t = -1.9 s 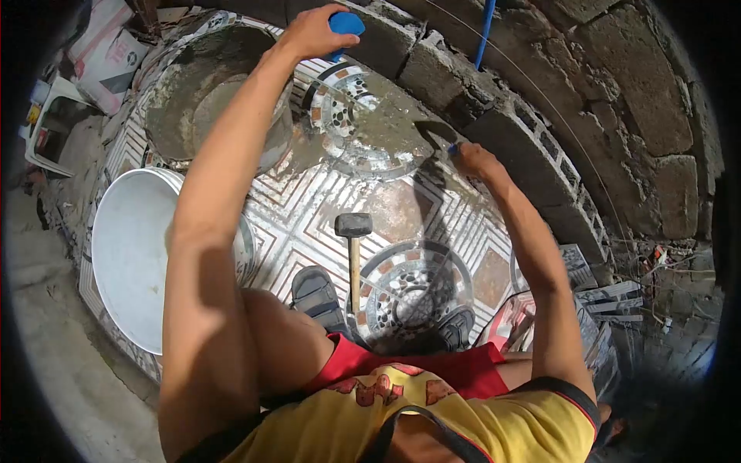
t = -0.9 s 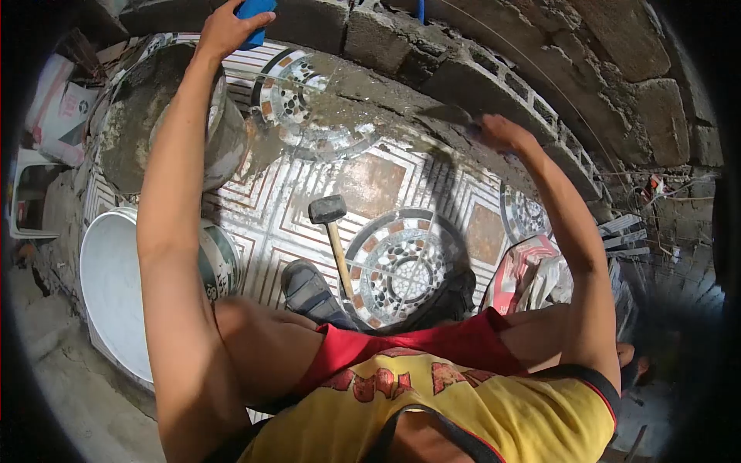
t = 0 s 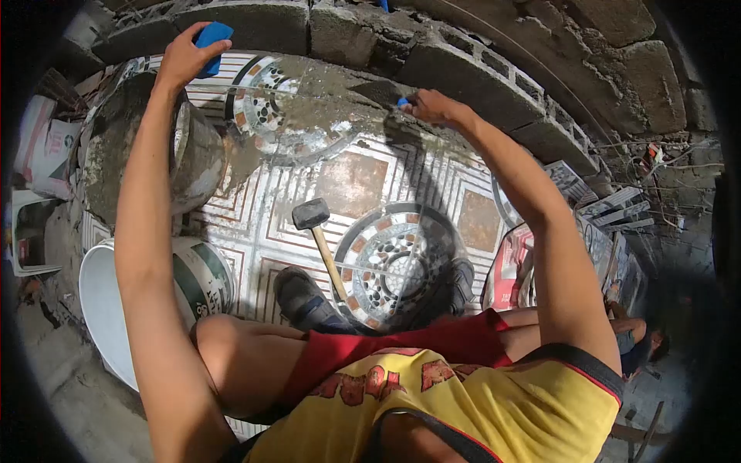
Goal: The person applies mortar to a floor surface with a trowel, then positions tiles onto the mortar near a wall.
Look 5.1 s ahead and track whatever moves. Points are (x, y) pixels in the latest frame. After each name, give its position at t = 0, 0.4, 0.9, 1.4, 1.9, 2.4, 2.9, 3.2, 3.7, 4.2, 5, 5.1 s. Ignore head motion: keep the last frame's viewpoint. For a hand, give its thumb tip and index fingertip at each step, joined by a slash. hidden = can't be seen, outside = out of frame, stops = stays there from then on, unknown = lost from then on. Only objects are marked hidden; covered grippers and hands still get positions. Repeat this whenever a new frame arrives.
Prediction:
blue plastic cup: (213, 44) (222, 48) (436, 84) outside (227, 27) (212, 41) (215, 49) (219, 51) (217, 51) (213, 49) stops
blue-handled trowel: (397, 100) (490, 117) (516, 155) (422, 141) (320, 163) (315, 147) (434, 186) (494, 190) (436, 102) (423, 88) (366, 77) (374, 77)
left hand: (226, 43)/(210, 24) (233, 51)/(229, 31) (442, 93)/(426, 90) (294, 3)/outside (243, 26)/(226, 6) (224, 39)/(213, 22) (226, 49)/(218, 30) (228, 52)/(221, 32) (231, 50)/(216, 32) (226, 50)/(212, 31) (222, 49)/(207, 31) (222, 47)/(203, 31)
right hand: (404, 109)/(418, 108) (500, 129)/(514, 130) (520, 169)/(523, 166) (428, 155)/(434, 155) (317, 162)/(327, 171) (316, 136)/(321, 152) (440, 179)/(444, 199) (499, 185)/(495, 199) (448, 117)/(444, 101) (447, 103)/(442, 94) (382, 84)/(381, 79) (393, 82)/(392, 77)

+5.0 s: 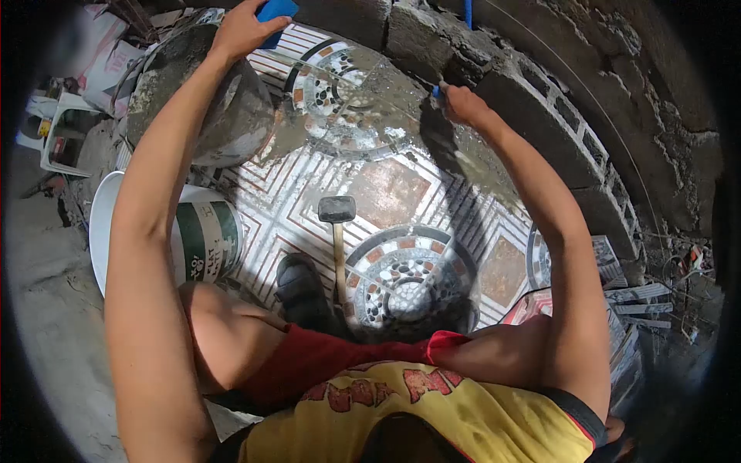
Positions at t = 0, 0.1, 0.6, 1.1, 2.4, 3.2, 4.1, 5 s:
blue-handled trowel: (432, 89) (440, 91) (424, 87) (431, 106) (462, 106) (522, 149) (505, 151) (541, 168)
right hand: (446, 101)/(447, 95) (457, 101)/(459, 96) (442, 102)/(441, 95) (445, 119)/(444, 118) (476, 121)/(477, 116) (536, 163)/(532, 149) (517, 174)/(516, 154) (549, 191)/(545, 174)

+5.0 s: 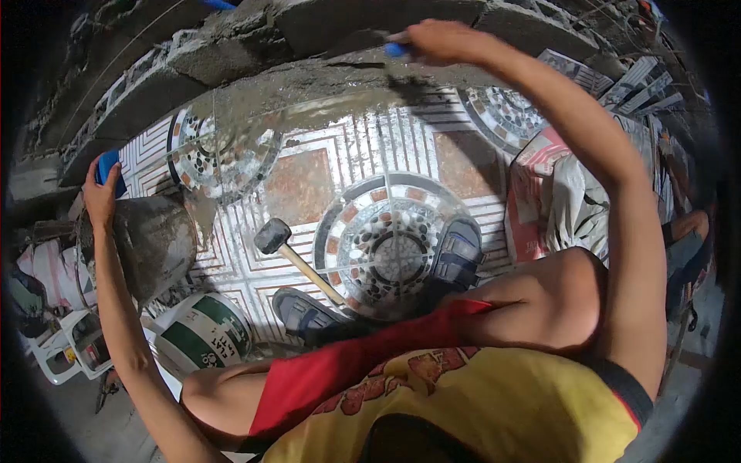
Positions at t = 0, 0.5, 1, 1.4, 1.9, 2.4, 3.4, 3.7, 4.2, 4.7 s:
blue-handled trowel: (387, 46) (404, 40) (378, 41) (398, 37) (336, 57) (377, 58) (376, 63) (373, 60) (391, 80) (462, 77)
right hand: (415, 59)/(398, 47) (428, 49)/(433, 40) (408, 46)/(390, 37) (427, 41)/(427, 34) (359, 68)/(348, 53) (398, 67)/(388, 52) (393, 74)/(390, 60) (393, 71)/(391, 58) (415, 99)/(409, 82) (480, 93)/(477, 79)

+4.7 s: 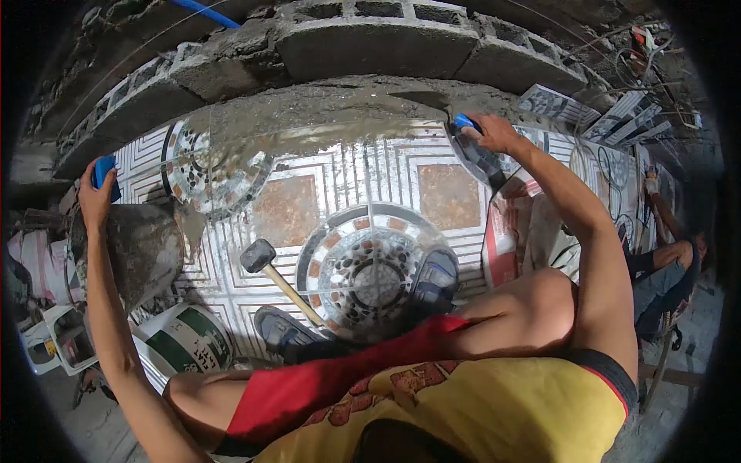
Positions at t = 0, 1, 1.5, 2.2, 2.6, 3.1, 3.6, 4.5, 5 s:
blue plastic cup: (105, 174) (107, 173) (107, 174) (106, 173) (105, 173) (107, 172) (346, 87) (135, 117) (82, 204)
blue-handled trowel: (449, 113) (467, 123) (490, 101) (495, 118) (510, 107) (519, 115) (528, 120) (514, 123) (516, 117)
left hand: (110, 171)/(99, 161) (113, 169)/(100, 160) (113, 170)/(101, 158) (111, 169)/(100, 159) (109, 170)/(98, 159) (111, 170)/(98, 161) (362, 90)/(352, 79) (143, 103)/(132, 100) (83, 195)/(72, 192)
right hand: (465, 130)/(463, 115) (487, 139)/(486, 122) (504, 115)/(503, 102) (513, 133)/(508, 119) (522, 119)/(520, 105) (540, 129)/(532, 118) (550, 137)/(549, 127) (531, 137)/(529, 122) (531, 133)/(530, 119)

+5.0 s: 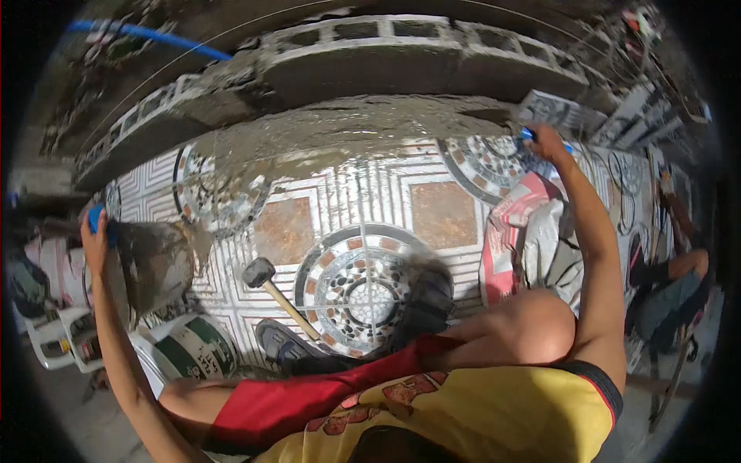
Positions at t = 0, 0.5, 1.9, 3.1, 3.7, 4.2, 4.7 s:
blue plastic cup: (98, 221) (105, 207) (110, 196) (115, 195) stops
blue-handled trowel: (514, 127) (392, 102) (540, 136) (451, 206) (449, 222) stops
left hand: (99, 214)/(89, 210) (109, 201)/(98, 191) (111, 191)/(109, 181) (119, 191)/(113, 180) stops
right hand: (528, 144)/(527, 129) (408, 116)/(406, 101) (548, 157)/(557, 146) (451, 233)/(466, 222) (569, 225)/(559, 231) (555, 235)/(563, 241) (577, 238)/(571, 229)

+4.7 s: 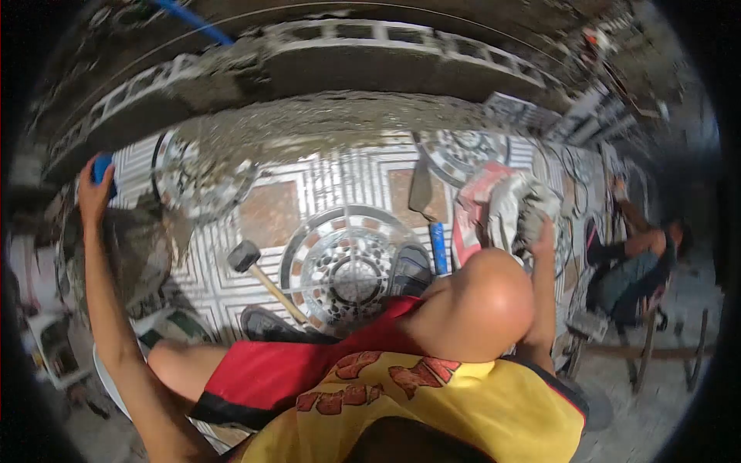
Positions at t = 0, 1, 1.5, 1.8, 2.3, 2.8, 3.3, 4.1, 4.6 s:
blue plastic cup: (103, 170) (108, 191) (109, 191) (98, 180) (97, 172) stops
left hand: (107, 167)/(97, 157) (101, 172)/(89, 168) (102, 174)/(88, 168) (98, 176)/(86, 170) (102, 166)/(87, 161) stops
right hand: (537, 214)/(531, 208) (412, 91)/(410, 94) (279, 95)/(277, 100) (282, 112)/(284, 108) (499, 87)/(501, 78) (501, 239)/(493, 242) (552, 149)/(546, 152) (446, 110)/(450, 110) (385, 92)/(384, 99)

